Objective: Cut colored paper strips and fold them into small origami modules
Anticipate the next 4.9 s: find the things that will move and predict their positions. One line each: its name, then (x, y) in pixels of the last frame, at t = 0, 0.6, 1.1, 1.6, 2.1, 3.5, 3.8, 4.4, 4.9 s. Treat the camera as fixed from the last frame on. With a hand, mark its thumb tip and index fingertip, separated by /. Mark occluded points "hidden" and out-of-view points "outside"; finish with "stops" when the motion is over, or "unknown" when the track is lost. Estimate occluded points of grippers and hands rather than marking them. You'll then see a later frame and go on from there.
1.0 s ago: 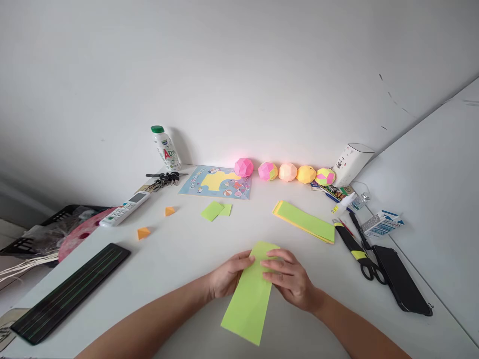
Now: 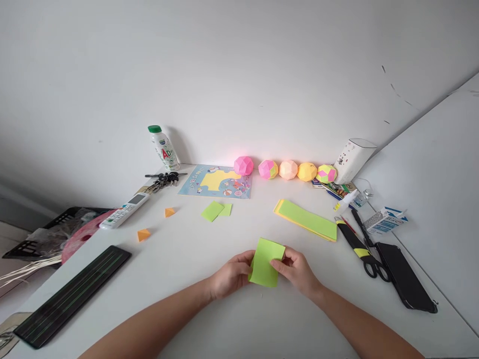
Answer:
lime green paper strip: (267, 262) (263, 275) (263, 279) (264, 282) stops
left hand: (256, 270)/(270, 255) (264, 264)/(268, 265) (260, 259)/(260, 263) (263, 265)/(261, 264) (261, 264)/(261, 266) stops
right hand: (272, 261)/(270, 259) (272, 261)/(269, 260) (271, 265)/(270, 266) stops

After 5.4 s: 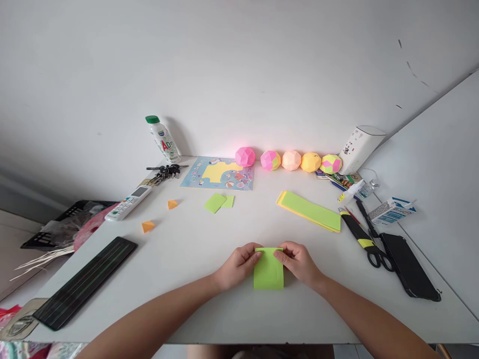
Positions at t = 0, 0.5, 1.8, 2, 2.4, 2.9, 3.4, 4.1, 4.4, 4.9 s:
lime green paper strip: (269, 269) (269, 270) (269, 270) (269, 270) (269, 270) (269, 270) (267, 268) (267, 268) (267, 268) (265, 287)
left hand: (262, 252)/(266, 256) (262, 252)/(266, 257) (261, 252)/(266, 256) (262, 252)/(266, 256) (262, 252)/(266, 256) (263, 251)/(265, 258) (263, 248)/(261, 258) (262, 247)/(260, 257) (262, 246)/(258, 257) (268, 260)/(259, 271)
right hand: (275, 253)/(276, 258) (276, 253)/(277, 259) (276, 253)/(275, 259) (277, 253)/(275, 259) (277, 252)/(276, 260) (277, 252)/(275, 260) (276, 251)/(275, 259) (276, 250)/(277, 261) (276, 250)/(276, 260) (270, 261)/(268, 266)

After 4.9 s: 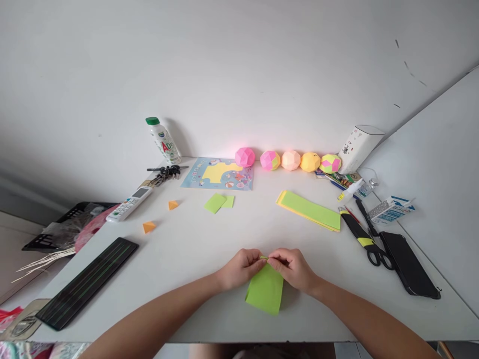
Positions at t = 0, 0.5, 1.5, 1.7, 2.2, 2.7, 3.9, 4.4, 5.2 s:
lime green paper strip: (266, 286) (267, 285) (267, 286) (270, 275) (282, 252) (274, 262) (278, 253) stops
left hand: (268, 260)/(260, 270) (269, 260)/(262, 270) (270, 262)/(261, 272) (269, 260)/(263, 270) (265, 251)/(262, 261) (269, 261)/(266, 261) (271, 264)/(270, 270) (270, 261)/(268, 272) (275, 265)/(264, 275)
right hand: (270, 260)/(268, 265) (273, 258)/(273, 266) (271, 259)/(273, 270) (277, 251)/(282, 264) (294, 233)/(296, 244) (286, 244)/(288, 256) (295, 238)/(295, 247) stops

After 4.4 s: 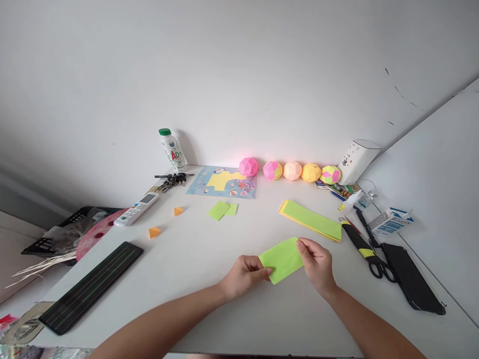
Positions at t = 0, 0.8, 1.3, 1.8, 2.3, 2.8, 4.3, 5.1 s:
lime green paper strip: (281, 260) (280, 258) (282, 250) (264, 264) (272, 309) (267, 303) (273, 288) (271, 245)
left hand: (272, 269)/(270, 280) (277, 272)/(266, 283) (268, 257)/(267, 271) (252, 245)/(251, 254) (271, 279)/(265, 284) (262, 275)/(260, 280) (270, 267)/(265, 269) (255, 240)/(265, 248)
right hand: (298, 243)/(299, 254) (298, 243)/(300, 254) (300, 242)/(298, 250) (284, 277)/(285, 281) (273, 277)/(273, 281) (280, 275)/(280, 277) (277, 267)/(279, 272) (288, 256)/(287, 261)

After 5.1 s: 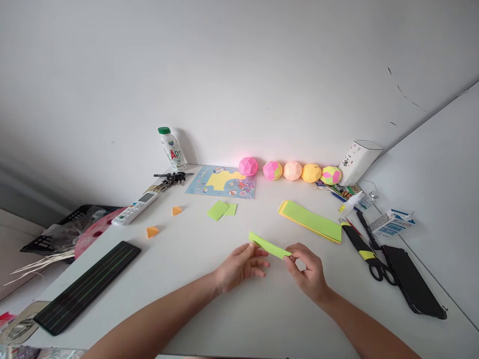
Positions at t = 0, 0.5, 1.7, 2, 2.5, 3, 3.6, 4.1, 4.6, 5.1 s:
lime green paper strip: (269, 246) (258, 261) (265, 279) (265, 280) (266, 281) (265, 288) (259, 265) (258, 264) (261, 270) (265, 274)
left hand: (254, 241)/(264, 250) (255, 250)/(267, 248) (273, 282)/(287, 290) (273, 281)/(288, 290) (271, 281)/(285, 276) (269, 283)/(271, 287) (262, 255)/(275, 258) (258, 249)/(274, 252) (263, 256)/(273, 252) (260, 252)/(286, 265)
right hand: (286, 258)/(286, 263) (276, 276)/(267, 280) (275, 272)/(262, 268) (276, 272)/(262, 268) (276, 272)/(265, 264) (281, 264)/(276, 268) (260, 294)/(266, 293) (263, 291)/(261, 297) (268, 287)/(263, 295) (276, 268)/(268, 269)

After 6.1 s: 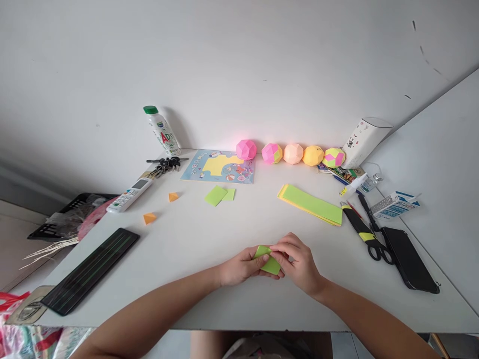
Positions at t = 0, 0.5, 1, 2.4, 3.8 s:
left hand: (270, 255)/(283, 263) (271, 255)/(284, 266) (270, 255)/(280, 261) (260, 240)/(260, 245) (264, 245)/(262, 248)

